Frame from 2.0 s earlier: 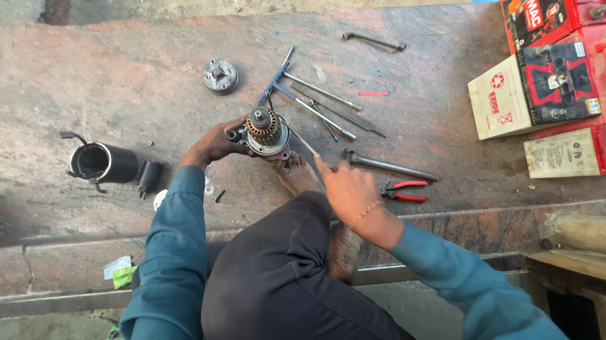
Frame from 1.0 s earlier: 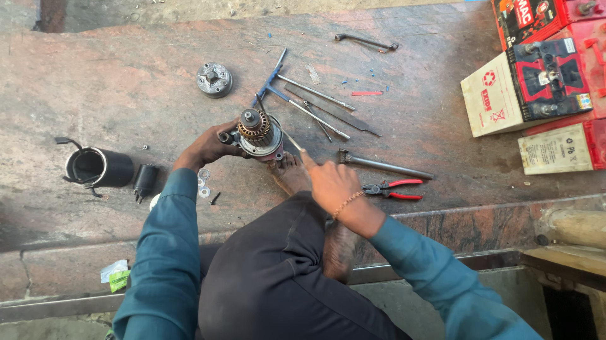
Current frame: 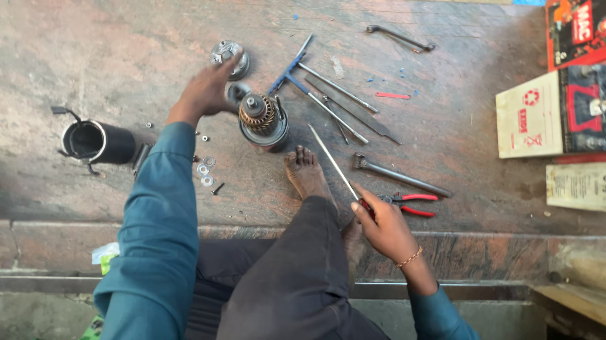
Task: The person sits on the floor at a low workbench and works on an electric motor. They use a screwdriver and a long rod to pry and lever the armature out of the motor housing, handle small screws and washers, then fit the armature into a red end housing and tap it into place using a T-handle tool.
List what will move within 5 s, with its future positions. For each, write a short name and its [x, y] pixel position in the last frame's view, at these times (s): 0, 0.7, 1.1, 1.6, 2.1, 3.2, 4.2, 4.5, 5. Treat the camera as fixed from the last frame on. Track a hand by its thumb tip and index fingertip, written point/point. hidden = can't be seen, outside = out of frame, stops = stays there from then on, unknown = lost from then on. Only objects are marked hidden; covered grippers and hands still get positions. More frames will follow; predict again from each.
motor armature in metal end housing: [260, 118] [257, 108] [258, 98] [252, 96] [250, 106] [250, 106] [259, 104] stops
red-handled screwdriver: [343, 177] [411, 151] [352, 65] [312, 86] [332, 138] [303, 126] [286, 132] [275, 127] [265, 130]
left hand: [246, 114]/[244, 47] [287, 135]/[225, 106] [277, 131]/[241, 78] [242, 117]/[247, 54] [230, 134]/[227, 130] [275, 161]/[263, 131] [253, 132]/[236, 108] [251, 128]/[236, 108] [249, 124]/[238, 111]
right hand: [354, 205]/[355, 181] [400, 176]/[399, 167] [355, 95]/[346, 91] [301, 87]/[303, 94] [323, 154]/[321, 151] [321, 132]/[305, 121] [315, 146]/[297, 121] [302, 141]/[283, 118] [291, 152]/[269, 123]

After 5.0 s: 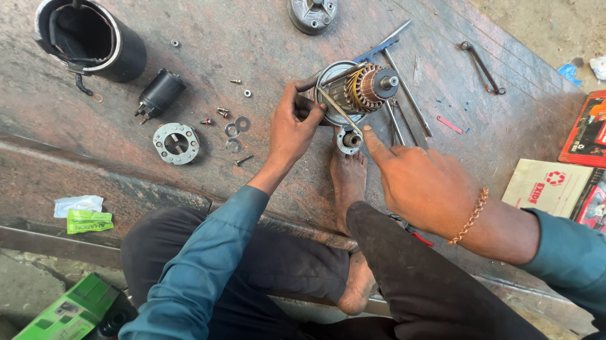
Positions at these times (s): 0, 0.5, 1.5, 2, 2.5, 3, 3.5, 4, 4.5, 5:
red-handled screwdriver: [362, 134] [385, 153] [348, 130] [354, 118] [386, 162] [407, 134] [367, 125] [449, 151] [442, 137] [442, 135]
left hand: [322, 106]/[313, 82] [323, 107]/[314, 81] [326, 111]/[318, 82] [326, 112]/[318, 85] [313, 110]/[312, 82] [309, 95]/[310, 74] [310, 92]/[308, 68] stops
right hand: [390, 176]/[367, 127] [378, 157]/[361, 121] [375, 182]/[360, 129] [389, 166]/[367, 115] [395, 178]/[367, 137] [430, 151]/[382, 122] [372, 132]/[367, 128] [414, 153]/[395, 129] [407, 140]/[389, 119] [407, 139]/[385, 118]

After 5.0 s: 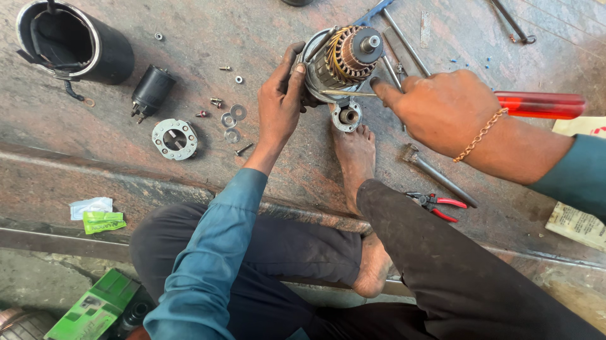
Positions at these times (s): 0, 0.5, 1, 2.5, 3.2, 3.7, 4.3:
red-handled screwdriver: [450, 99] [456, 105] [471, 62] [435, 74] [439, 89] [421, 111] [423, 117]
left hand: [303, 68]/[300, 41] [320, 94]/[314, 77] [314, 105]/[317, 95] [307, 99]/[313, 85] [280, 80]/[273, 65] [295, 65]/[300, 54] [294, 62]/[303, 56]
right hand: [410, 108]/[385, 88] [418, 113]/[389, 87] [433, 80]/[392, 74] [400, 91]/[374, 84] [412, 106]/[381, 87] [383, 112]/[373, 101] [380, 117]/[378, 102]

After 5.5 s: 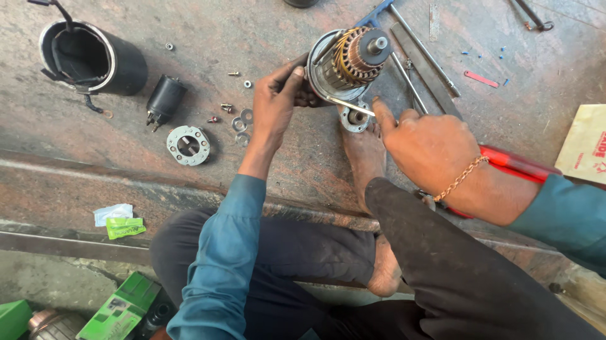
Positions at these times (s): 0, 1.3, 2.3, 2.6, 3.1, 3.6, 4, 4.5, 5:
red-handled screwdriver: [436, 137] [389, 157] [481, 81] [467, 91] [466, 53] [401, 68] [475, 92] [497, 120] [522, 151]
left hand: [300, 72]/[307, 55] [309, 79]/[306, 52] [312, 82]/[300, 50] [320, 91]/[300, 49] [321, 93]/[301, 50] [321, 93]/[302, 50] [328, 89]/[302, 47] [322, 84]/[305, 37] [280, 93]/[273, 63]
right hand: [405, 139]/[380, 101] [357, 128]/[355, 108] [435, 103]/[388, 86] [419, 103]/[380, 92] [427, 74]/[392, 78] [443, 53]/[400, 53] [475, 97]/[470, 91] [483, 114]/[492, 97] [322, 130]/[369, 45]

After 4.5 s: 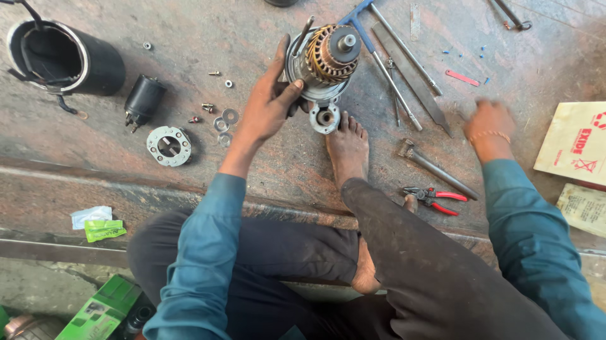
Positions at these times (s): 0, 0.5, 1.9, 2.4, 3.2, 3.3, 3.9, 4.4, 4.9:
motor armature in metal end housing: [323, 60] [323, 61] [307, 71] stops
red-handled screwdriver: [476, 119] [498, 149] stops
long thin through-bolt: [394, 93] [394, 93] [394, 93] [394, 85] [376, 63] [367, 56] [342, 58] [345, 50] [342, 51]
left hand: [302, 84]/[285, 36] [258, 93]/[251, 62] [268, 133]/[251, 106] [264, 133]/[248, 109] [259, 125]/[247, 110] [259, 125]/[248, 111] stops
right hand: [465, 112]/[474, 96] [303, 129]/[349, 44] [407, 67]/[409, 53] [385, 61]/[391, 44] [403, 61]/[425, 44] [387, 55]/[409, 37] [354, 48]/[358, 35] [363, 28]/[354, 24] [347, 36]/[346, 21]

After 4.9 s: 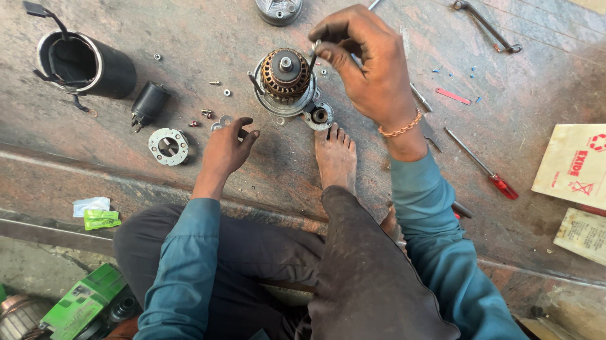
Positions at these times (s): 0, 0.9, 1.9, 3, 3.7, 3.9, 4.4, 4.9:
long thin through-bolt: [312, 60] [317, 60] [316, 61] [315, 63] [325, 51] [326, 51] [325, 62] [323, 59]
right hand: [319, 48]/[317, 35] [310, 69]/[318, 43] [309, 67]/[315, 27] [322, 65]/[317, 50] [327, 53]/[325, 39] [327, 54]/[325, 39] [327, 59]/[325, 49] [328, 56]/[323, 45]

